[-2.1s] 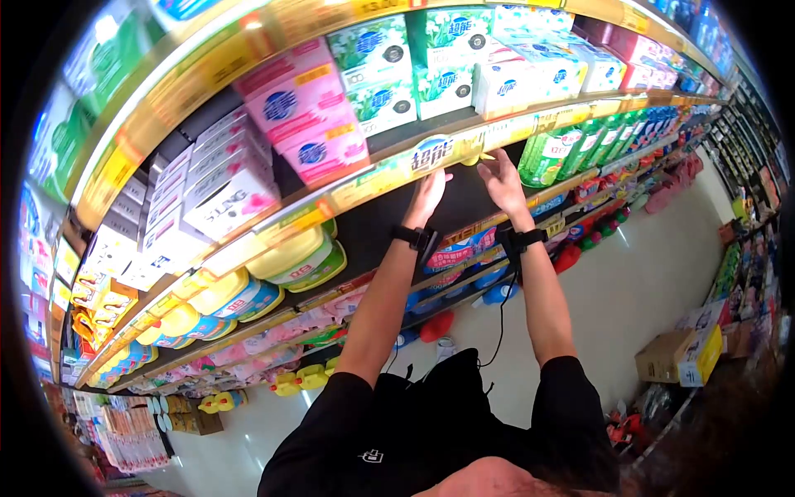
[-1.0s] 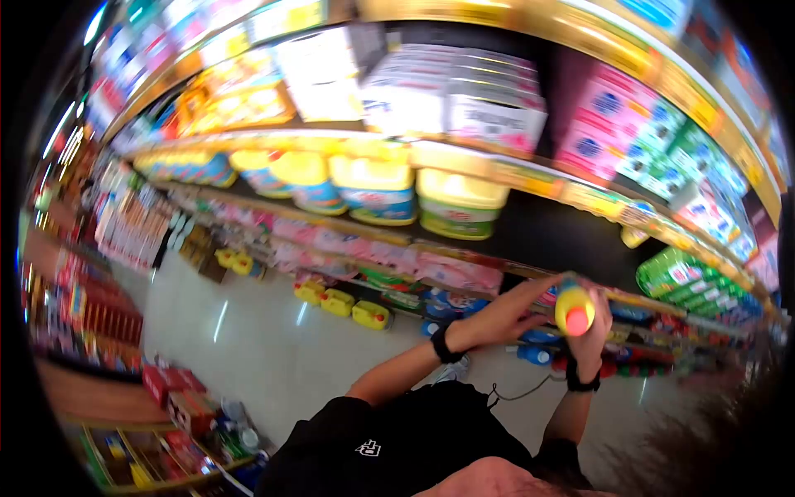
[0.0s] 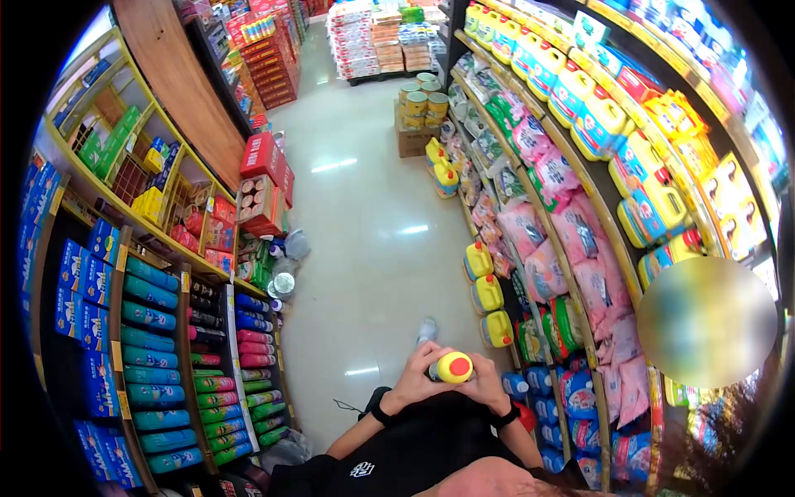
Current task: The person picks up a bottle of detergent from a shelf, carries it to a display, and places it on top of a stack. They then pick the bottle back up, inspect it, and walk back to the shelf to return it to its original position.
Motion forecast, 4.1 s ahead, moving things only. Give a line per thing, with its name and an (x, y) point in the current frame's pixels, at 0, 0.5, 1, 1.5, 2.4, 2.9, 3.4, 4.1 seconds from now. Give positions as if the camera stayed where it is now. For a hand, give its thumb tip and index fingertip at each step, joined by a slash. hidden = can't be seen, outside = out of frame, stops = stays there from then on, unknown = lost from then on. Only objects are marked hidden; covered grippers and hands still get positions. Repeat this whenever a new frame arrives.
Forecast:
yellow detergent bottle with red cap: (451, 368) (427, 245) (424, 171) (413, 116) (372, 71) (365, 53) (354, 46) (315, 37)
left hand: (457, 382)/(455, 351) (435, 258)/(428, 233) (431, 179)/(425, 162) (418, 122)/(416, 111) (378, 72)/(370, 68) (370, 56)/(364, 50) (360, 47)/(354, 44) (319, 37)/(314, 35)
right hand: (447, 384)/(453, 357) (425, 269)/(428, 246) (422, 191)/(425, 176) (412, 130)/(416, 121) (372, 83)/(372, 76) (367, 63)/(364, 55) (358, 53)/(355, 48) (317, 45)/(316, 42)

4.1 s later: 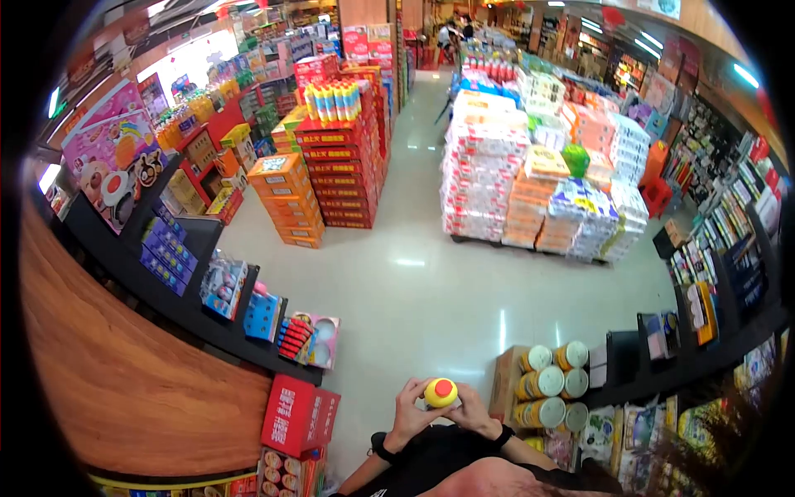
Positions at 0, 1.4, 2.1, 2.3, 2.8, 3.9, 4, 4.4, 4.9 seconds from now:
yellow detergent bottle with red cap: (439, 394) (369, 214) (332, 159) (316, 156) (311, 147) (313, 119) stops
left hand: (452, 405)/(438, 378) (376, 217)/(369, 205) (338, 164)/(332, 157) (323, 158)/(318, 152) (314, 144)/(310, 140) (316, 117)/(312, 113) stops
right hand: (437, 409)/(437, 391) (371, 225)/(370, 209) (327, 162)/(329, 155) (313, 159)/(314, 153) (308, 156)/(310, 149) (312, 122)/(317, 116) (311, 117)/(316, 112) (312, 120)/(319, 111) (314, 123)/(318, 120)

